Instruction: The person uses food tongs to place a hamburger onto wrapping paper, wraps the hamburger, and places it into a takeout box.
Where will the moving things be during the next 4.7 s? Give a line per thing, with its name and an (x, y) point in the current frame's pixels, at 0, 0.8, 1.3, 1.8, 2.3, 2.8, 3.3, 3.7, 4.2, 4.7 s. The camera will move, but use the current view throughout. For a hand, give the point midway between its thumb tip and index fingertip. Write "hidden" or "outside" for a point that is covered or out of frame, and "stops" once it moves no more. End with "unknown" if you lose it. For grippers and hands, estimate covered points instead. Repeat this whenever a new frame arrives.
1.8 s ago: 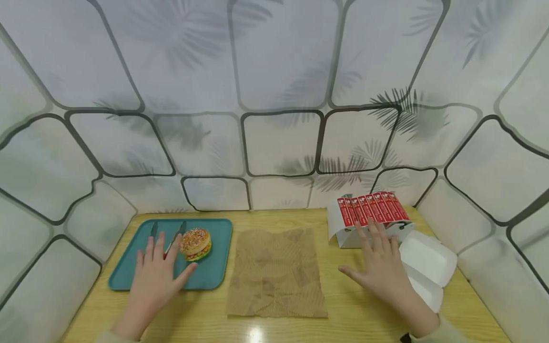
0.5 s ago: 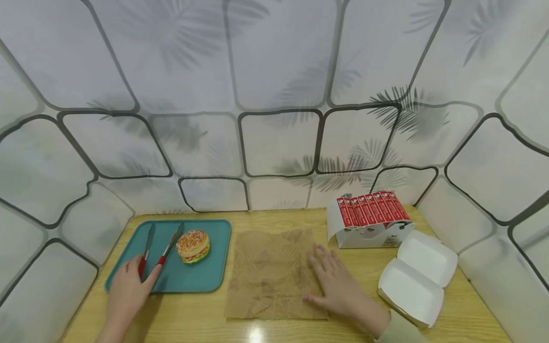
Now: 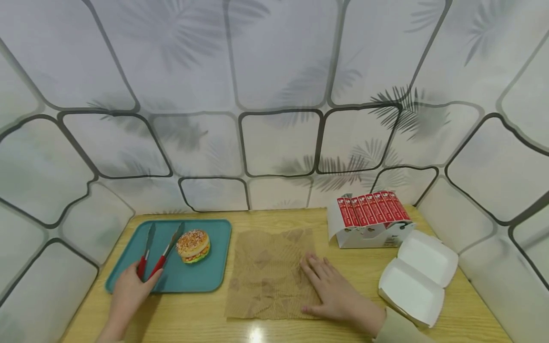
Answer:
red-handled metal tongs: (154, 256) (154, 257) (151, 257) (144, 261) (140, 269) (148, 280) (155, 285) (161, 287) stops
left hand: (149, 264) (151, 268) (146, 269) (138, 270) (133, 280) (143, 294) (149, 300) (156, 301) stops

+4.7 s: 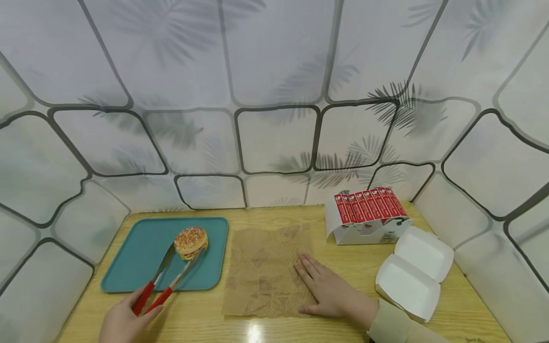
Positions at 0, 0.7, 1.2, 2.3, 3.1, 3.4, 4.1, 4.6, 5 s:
red-handled metal tongs: (161, 285) (165, 283) (174, 279) (209, 280) (227, 288) (229, 293) (232, 296) (232, 295) (228, 292)
sesame-bun hamburger: (191, 243) (194, 241) (204, 238) (243, 241) (265, 253) (268, 258) (271, 261) stops
left hand: (156, 298) (159, 295) (167, 290) (204, 289) (222, 297) (223, 301) (228, 305) (226, 305) (221, 300)

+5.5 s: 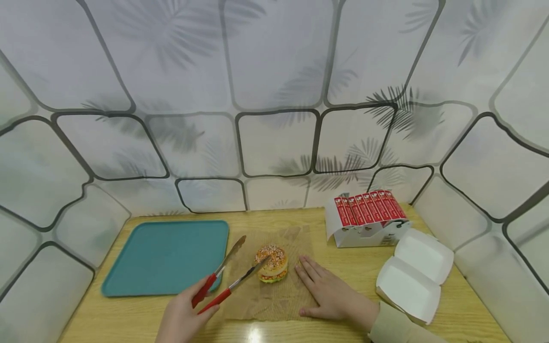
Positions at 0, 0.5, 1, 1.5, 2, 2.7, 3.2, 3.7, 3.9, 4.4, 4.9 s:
red-handled metal tongs: (222, 282) (210, 273) (196, 268) (185, 265) (182, 261) stops
left hand: (216, 291) (204, 281) (192, 277) (180, 274) (177, 269) (175, 269) (174, 270) (170, 260) (173, 256) (190, 250) (209, 247)

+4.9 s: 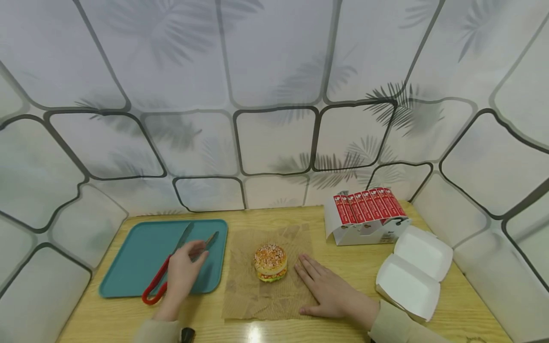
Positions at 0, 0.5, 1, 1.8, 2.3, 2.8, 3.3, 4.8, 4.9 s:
left hand: (208, 246) (223, 243) (228, 245) (230, 244) (229, 240) (233, 235) (242, 234) (275, 257) (275, 259)

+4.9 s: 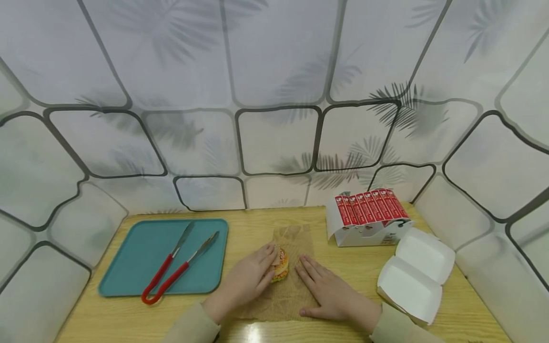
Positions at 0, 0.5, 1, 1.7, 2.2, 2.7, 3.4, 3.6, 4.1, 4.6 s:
brown wrapping paper: (278, 276) (277, 276) (278, 277) (278, 277) (279, 275) (279, 272) (277, 269) stops

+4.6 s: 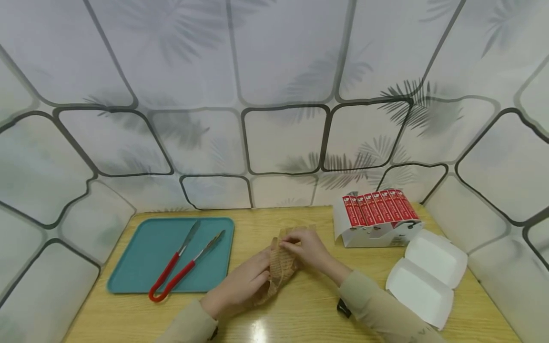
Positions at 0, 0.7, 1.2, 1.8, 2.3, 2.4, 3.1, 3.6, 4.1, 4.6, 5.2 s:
left hand: (277, 258) (271, 256) (275, 266) stops
right hand: (279, 244) (277, 244) (277, 243) (278, 240) (282, 234) (284, 232) (304, 226) (314, 226) (319, 231) (314, 230) (307, 229)

